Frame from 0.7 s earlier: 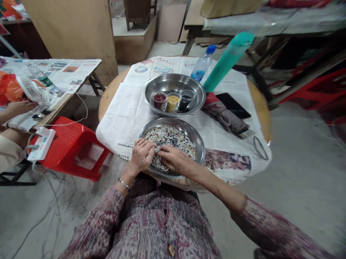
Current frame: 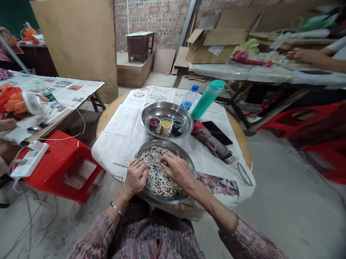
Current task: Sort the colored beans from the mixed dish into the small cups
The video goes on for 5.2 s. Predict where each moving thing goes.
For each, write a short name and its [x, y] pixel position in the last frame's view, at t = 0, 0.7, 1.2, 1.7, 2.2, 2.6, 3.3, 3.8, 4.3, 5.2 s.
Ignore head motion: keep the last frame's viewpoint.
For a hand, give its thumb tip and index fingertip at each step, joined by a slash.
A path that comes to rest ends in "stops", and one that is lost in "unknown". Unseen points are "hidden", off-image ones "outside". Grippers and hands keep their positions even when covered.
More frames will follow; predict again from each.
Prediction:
left hand: [147, 168]/[152, 171] [147, 168]/[151, 171] [147, 169]/[151, 172] [148, 169]/[152, 172] [148, 168]/[151, 171] [147, 167]/[150, 162] [148, 167]/[152, 165] stops
right hand: [162, 162]/[160, 164] [167, 124]/[165, 123] [166, 124]/[165, 124] [166, 144]/[164, 146] [162, 162]/[159, 163] [150, 176]/[148, 169] [163, 170]/[159, 171] [180, 122]/[179, 121] [178, 126]/[177, 124] [177, 123]/[178, 124]

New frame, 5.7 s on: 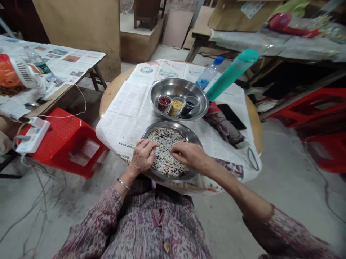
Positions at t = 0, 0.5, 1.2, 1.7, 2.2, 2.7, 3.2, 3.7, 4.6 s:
left hand: [155, 148]/[159, 148] [155, 150]/[161, 145] [171, 163]/[174, 162] [162, 142]/[167, 143] [171, 156]/[175, 156] [173, 156]/[180, 145] [176, 171]/[180, 171] [164, 150]/[165, 143] [175, 150]/[181, 149]
right hand: [172, 153]/[171, 156] [174, 148]/[174, 144] [188, 158]/[179, 149] [186, 157]/[179, 149] [189, 159]/[182, 147] [191, 159]/[187, 145] [193, 159]/[188, 145] stops

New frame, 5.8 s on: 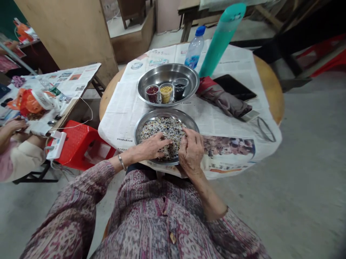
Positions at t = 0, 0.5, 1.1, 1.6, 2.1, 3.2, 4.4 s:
left hand: [164, 152]/[170, 143] [163, 133]/[162, 121] [177, 152]/[181, 145] [159, 142]/[161, 137] [159, 131]/[163, 131] [161, 146]/[167, 147] [172, 132]/[175, 129]

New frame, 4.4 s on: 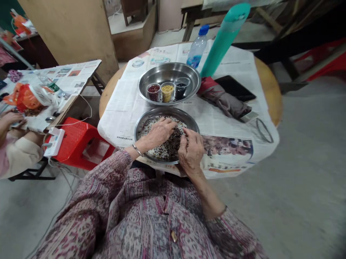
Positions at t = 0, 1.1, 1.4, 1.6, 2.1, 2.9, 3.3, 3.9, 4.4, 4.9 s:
left hand: [172, 131]/[175, 128] [162, 128]/[165, 129] [157, 150]/[160, 136] [154, 152]/[154, 131] [158, 140]/[164, 136] [152, 140]/[157, 140] [155, 133]/[160, 127] [148, 144]/[157, 143] [144, 141]/[150, 142] [146, 142]/[151, 143]
right hand: [183, 137]/[181, 128] [180, 137]/[178, 130] [176, 136]/[174, 128] [173, 135]/[174, 125] [166, 137]/[162, 135] [169, 141]/[163, 139] [166, 133]/[165, 129] [167, 148]/[160, 147] [163, 138]/[163, 135] [156, 136]/[151, 136]

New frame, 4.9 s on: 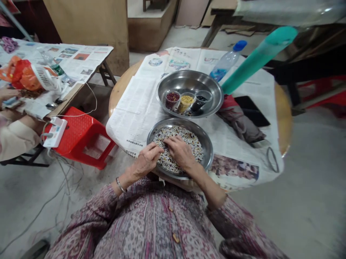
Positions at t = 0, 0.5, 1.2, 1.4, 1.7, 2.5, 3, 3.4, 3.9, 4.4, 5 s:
left hand: [160, 152]/[165, 153] [174, 163]/[177, 163] [183, 153]/[185, 155] [185, 168]/[185, 165] [184, 143]/[189, 142] [181, 141]/[186, 142] [174, 155]/[177, 143] [174, 155]/[176, 138] [173, 154]/[178, 140] [173, 152]/[173, 153] [178, 154]/[177, 161]
right hand: [168, 146]/[163, 144] [186, 157]/[178, 150] [200, 154]/[195, 142] [200, 154]/[194, 143] [198, 154]/[192, 142] [196, 156]/[190, 142] [184, 154]/[184, 138] [179, 153]/[185, 137] [180, 154]/[182, 138] [183, 156]/[185, 164] [202, 141]/[198, 162]

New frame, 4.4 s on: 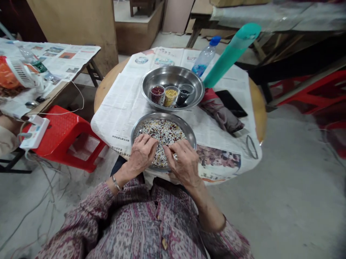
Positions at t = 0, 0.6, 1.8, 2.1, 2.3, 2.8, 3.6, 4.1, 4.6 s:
left hand: [157, 143]/[158, 146] [161, 144]/[161, 153] [128, 140]/[131, 139] [115, 135]/[116, 133] [117, 133]/[118, 133] [121, 132]/[121, 134] [120, 127]/[121, 129] [148, 142]/[150, 145] [144, 142]/[146, 146]
right hand: [166, 146]/[169, 155] [183, 129]/[181, 152] [174, 153]/[168, 154] [170, 149]/[169, 148] [169, 150]/[168, 149] [170, 151]/[169, 149] [170, 151]/[168, 149] [169, 150]/[169, 151] [167, 127]/[168, 138]

